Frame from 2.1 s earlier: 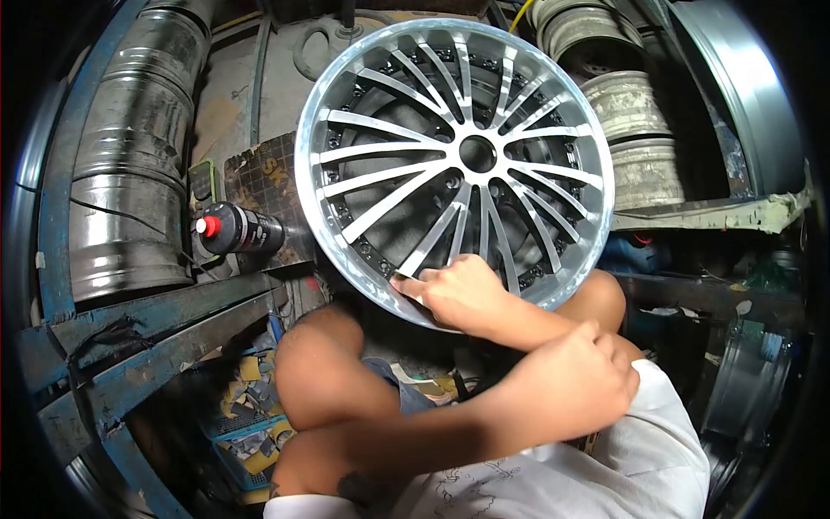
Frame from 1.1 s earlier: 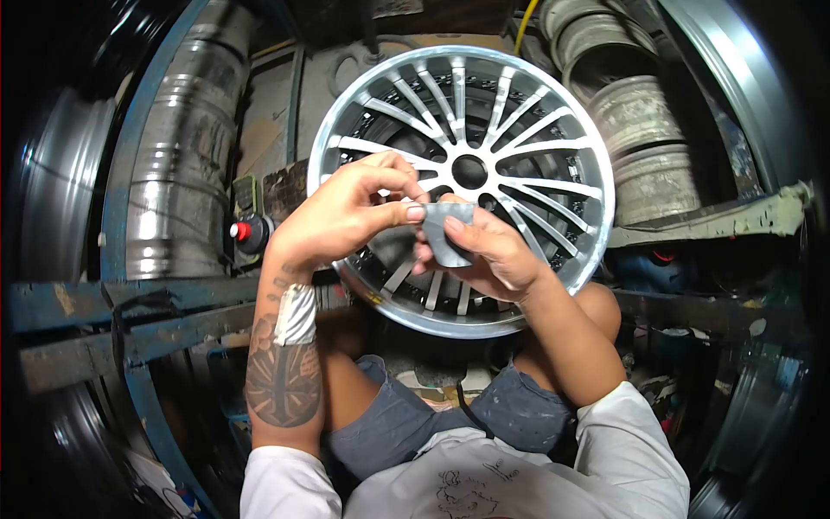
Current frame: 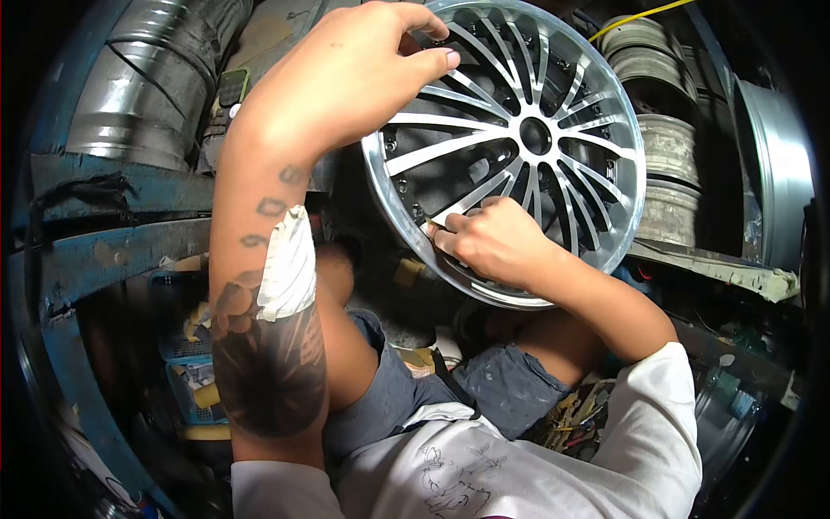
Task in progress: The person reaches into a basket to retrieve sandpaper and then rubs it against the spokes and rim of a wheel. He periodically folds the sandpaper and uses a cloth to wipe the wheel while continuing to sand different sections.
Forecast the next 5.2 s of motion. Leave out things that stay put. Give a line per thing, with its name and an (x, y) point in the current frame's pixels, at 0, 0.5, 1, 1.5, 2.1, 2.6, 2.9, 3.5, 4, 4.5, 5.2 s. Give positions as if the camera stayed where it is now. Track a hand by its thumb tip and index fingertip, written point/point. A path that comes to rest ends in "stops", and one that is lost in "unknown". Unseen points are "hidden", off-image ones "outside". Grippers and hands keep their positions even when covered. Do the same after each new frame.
small grey and yellow sandpaper piece: (434, 227) (443, 233) (449, 229) (451, 221) (458, 230) (457, 227) (456, 211) (478, 228) (449, 227) (457, 219) (449, 213)
left hand: (446, 53)/(433, 42) (482, 57)/(465, 43) (458, 62)/(445, 45) (486, 75)/(460, 49) (496, 74)/(466, 41) (475, 50)/(432, 49) (470, 50)/(424, 54) (443, 44)/(413, 38) (492, 67)/(448, 61) (494, 98)/(460, 77) (485, 82)/(456, 66)
right hand: (458, 243)/(427, 229) (464, 253)/(440, 233) (475, 251)/(448, 227) (466, 248)/(450, 219) (475, 254)/(454, 229) (474, 250)/(452, 222) (480, 239)/(459, 214) (480, 252)/(487, 233) (470, 247)/(453, 224) (476, 247)/(455, 217) (464, 240)/(443, 210)

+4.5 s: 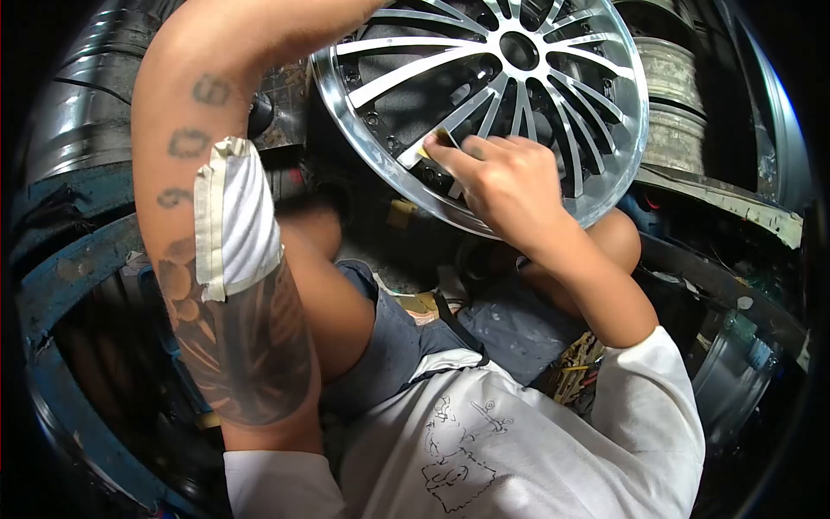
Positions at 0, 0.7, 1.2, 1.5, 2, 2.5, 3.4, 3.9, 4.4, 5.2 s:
small grey and yellow sandpaper piece: (434, 143) (426, 139) (427, 158) (428, 169) (420, 156) (436, 138) (485, 85) (535, 98) (541, 103) (440, 146)
left hand: outside outside outside outside outside outside (440, 65)/(495, 33) (516, 83)/(512, 72) (517, 90)/(516, 75) outside
right hand: (461, 173)/(432, 141) (447, 167)/(417, 135) (452, 186)/(437, 169) (457, 194)/(443, 180) (447, 184)/(434, 169) (456, 170)/(428, 139) (498, 107)/(486, 96) (513, 110)/(510, 86) (558, 100)/(525, 94) (445, 177)/(433, 155)

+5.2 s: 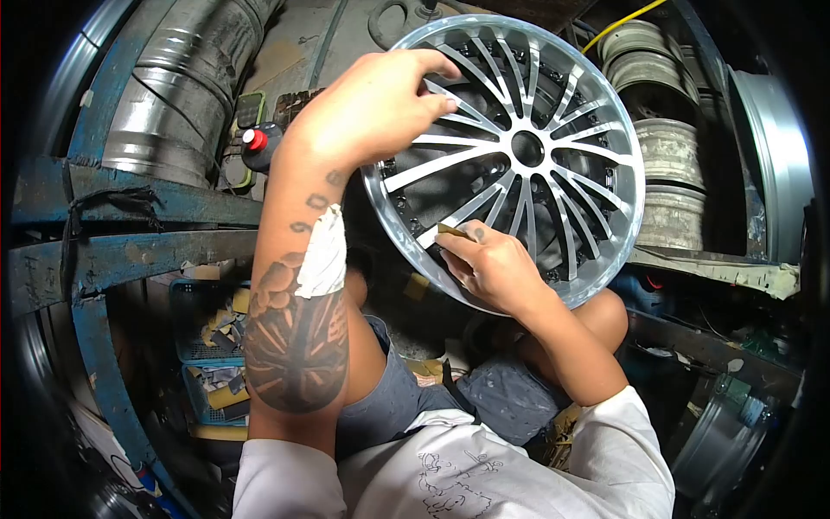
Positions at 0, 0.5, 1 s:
left hand: (448, 104)/(446, 75) (438, 103)/(431, 80) (403, 74)/(380, 56)

